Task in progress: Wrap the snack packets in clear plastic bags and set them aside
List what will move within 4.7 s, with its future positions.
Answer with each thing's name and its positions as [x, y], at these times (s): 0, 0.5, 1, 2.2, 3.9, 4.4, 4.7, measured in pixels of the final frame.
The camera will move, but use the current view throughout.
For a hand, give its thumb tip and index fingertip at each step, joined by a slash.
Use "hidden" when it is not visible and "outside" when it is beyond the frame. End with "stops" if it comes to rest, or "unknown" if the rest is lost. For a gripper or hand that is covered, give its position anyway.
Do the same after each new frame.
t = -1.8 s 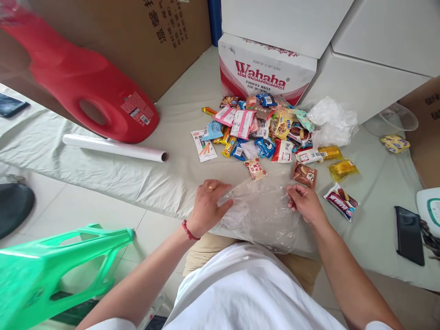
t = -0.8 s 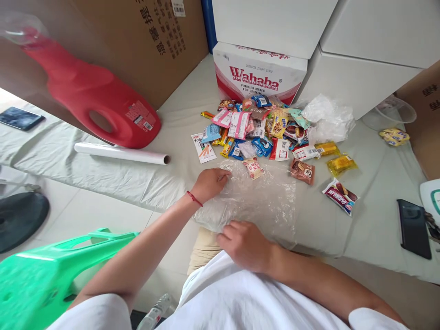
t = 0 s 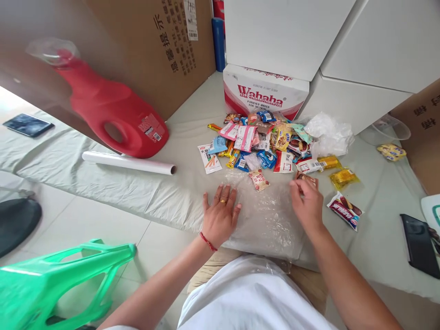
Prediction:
small red and cream snack packet: [258, 180] [260, 183] [308, 168] [252, 202] stops
pink and white snack packets: [241, 136] [241, 136] [241, 136] [241, 136] [227, 127] [235, 133] [231, 132]
left hand: [237, 203]/[236, 189] [235, 199]/[235, 185] [237, 191]/[237, 178] [235, 185]/[237, 173] stops
right hand: [290, 183]/[285, 186] [260, 176]/[266, 176] [310, 182]/[313, 184] [244, 167]/[236, 159] [223, 136]/[229, 120] [232, 134]/[248, 118] [228, 143]/[235, 122]

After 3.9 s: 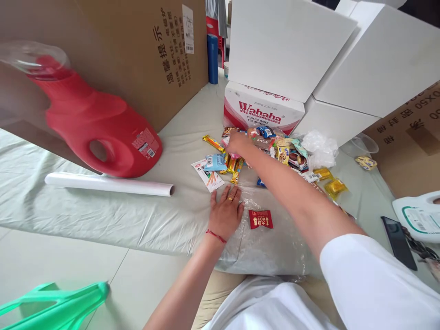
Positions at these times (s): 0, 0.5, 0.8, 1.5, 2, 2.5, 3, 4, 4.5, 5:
small red and cream snack packet: [261, 219] [261, 219] [261, 219] [257, 218] [290, 156] [288, 143] stops
pink and white snack packets: [230, 142] [240, 148] [236, 147] [297, 191] [297, 191] [291, 190] [293, 184] [302, 199] [265, 214] [262, 221]
right hand: [226, 150]/[231, 134] [237, 150]/[251, 133] [232, 158]/[238, 137] [260, 220]/[256, 201] [291, 164]/[293, 148] [289, 200]/[291, 184] [288, 195]/[295, 174] [295, 210]/[294, 183] [269, 227]/[263, 201] [262, 236]/[255, 206]

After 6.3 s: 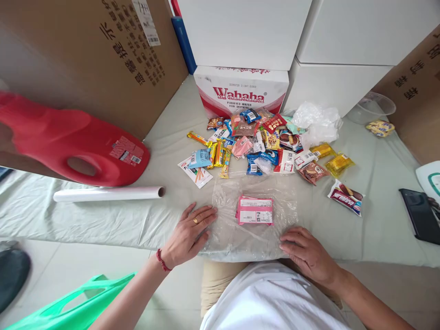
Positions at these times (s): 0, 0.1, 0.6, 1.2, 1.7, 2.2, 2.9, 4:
clear plastic sheet: [254, 218] [254, 221] [253, 206] [254, 200] [261, 200] [263, 200] [261, 204] [270, 211]
pink and white snack packets: [255, 211] [255, 211] [255, 211] [255, 211] [258, 206] [256, 205] [255, 203] [269, 207]
left hand: [207, 233]/[220, 218] [210, 245]/[220, 221] [221, 231]/[219, 221] [238, 258]/[248, 248] [249, 205]/[254, 198] [247, 203]/[249, 193] [215, 189]/[211, 185] [261, 207]/[254, 204]
right hand: [288, 253]/[280, 252] [291, 247]/[281, 246] [281, 202]/[283, 207] [284, 199]/[289, 207] [261, 176]/[259, 178] [248, 169]/[246, 171] [247, 220]/[236, 214] [280, 215]/[278, 215]

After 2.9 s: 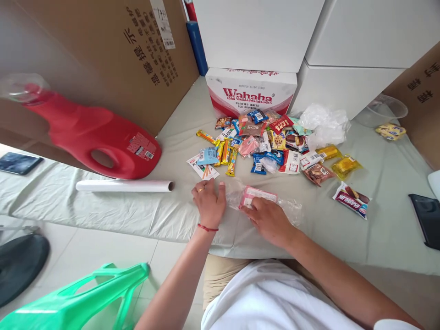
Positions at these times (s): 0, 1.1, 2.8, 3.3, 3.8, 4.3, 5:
clear plastic sheet: [265, 201] [272, 207] [376, 122] stops
pink and white snack packets: [259, 199] [272, 204] [376, 122] stops
crumpled clear plastic bag: hidden hidden [297, 154] [316, 142] [306, 166] [275, 171] [259, 174]
left hand: [221, 184]/[217, 181] [265, 203]/[259, 200] unknown
right hand: [250, 216]/[240, 209] [283, 212]/[281, 212] [374, 119]/[370, 121] [327, 140]/[326, 134] [297, 161]/[298, 154] [263, 183]/[268, 180] [264, 190]/[263, 180]

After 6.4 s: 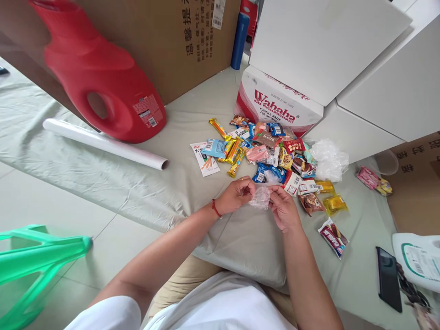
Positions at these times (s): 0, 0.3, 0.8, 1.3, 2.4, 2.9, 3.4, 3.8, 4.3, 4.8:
crumpled clear plastic bag: [261, 196] [262, 197] [262, 190] [266, 197] [260, 195] [252, 201] [247, 206] [245, 207] [243, 208] [240, 207]
left hand: [258, 196]/[252, 197] [254, 201]/[248, 200] [245, 181]/[238, 178] [254, 191]/[255, 170] [245, 174]/[245, 179] [247, 173]/[242, 177] [250, 177]/[246, 180] [250, 179]/[248, 182] stops
right hand: [270, 188]/[268, 190] [276, 188]/[277, 192] [281, 192]/[283, 195] [283, 194]/[284, 194] [276, 194]/[276, 198] [273, 192]/[275, 196] [260, 193]/[259, 190] [261, 195]/[262, 191] [259, 197]/[260, 192] [259, 197]/[259, 195]

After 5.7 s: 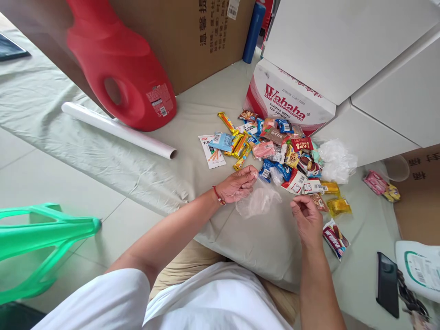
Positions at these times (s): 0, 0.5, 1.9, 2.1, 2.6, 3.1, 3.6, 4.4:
crumpled clear plastic bag: [257, 200] [256, 200] [265, 195] [265, 192] [273, 204] [274, 199] [271, 188] [269, 195]
left hand: [258, 175]/[255, 177] [258, 175]/[253, 176] [257, 168]/[250, 173] [257, 168]/[250, 174] [266, 186]/[259, 185] [266, 185]/[265, 189] [262, 173]/[263, 175] [264, 177]/[264, 177]
right hand: [293, 204]/[294, 201] [276, 197]/[273, 196] [300, 215]/[296, 211] [282, 206]/[286, 197] [302, 194]/[301, 197] [311, 204]/[312, 201] [292, 198]/[289, 197] [293, 204]/[292, 203]

